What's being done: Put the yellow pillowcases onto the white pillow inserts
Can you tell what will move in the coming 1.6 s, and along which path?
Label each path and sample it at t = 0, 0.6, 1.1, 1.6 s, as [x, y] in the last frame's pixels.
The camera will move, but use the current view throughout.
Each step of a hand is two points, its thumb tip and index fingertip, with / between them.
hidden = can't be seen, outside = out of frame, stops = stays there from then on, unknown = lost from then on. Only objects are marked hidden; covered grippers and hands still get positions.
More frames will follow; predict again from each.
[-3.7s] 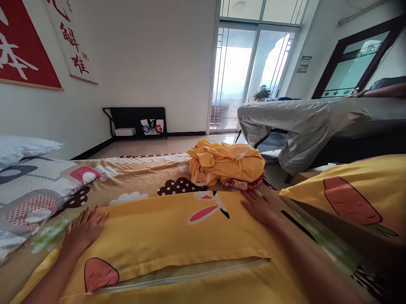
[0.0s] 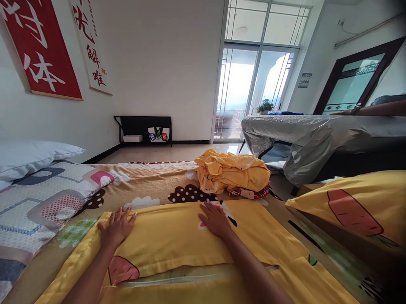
right hand: [200, 214]/[200, 205] [207, 212]/[206, 203] [232, 210]/[232, 200] [251, 210]/[252, 200]

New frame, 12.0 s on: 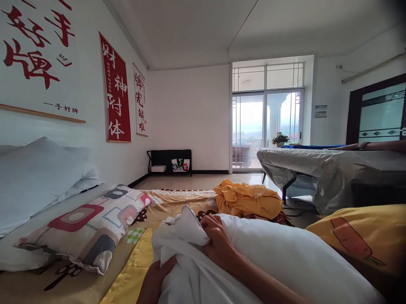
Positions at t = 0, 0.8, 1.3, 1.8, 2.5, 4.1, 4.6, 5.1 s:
yellow carrot-print pillowcase: [138, 265] [138, 265] [138, 265] [138, 265] [178, 271] [190, 257] [161, 248] hidden
white pillow insert: [260, 258] [262, 265] [262, 265] [264, 249] [269, 253] [273, 256] [268, 252] [266, 253]
right hand: [205, 239]/[201, 243] [180, 291]/[180, 259] [199, 272]/[192, 259] [238, 192]/[230, 192] [216, 205]/[213, 207] [232, 211]/[227, 212] [220, 250]/[208, 239] [205, 255]/[201, 249]

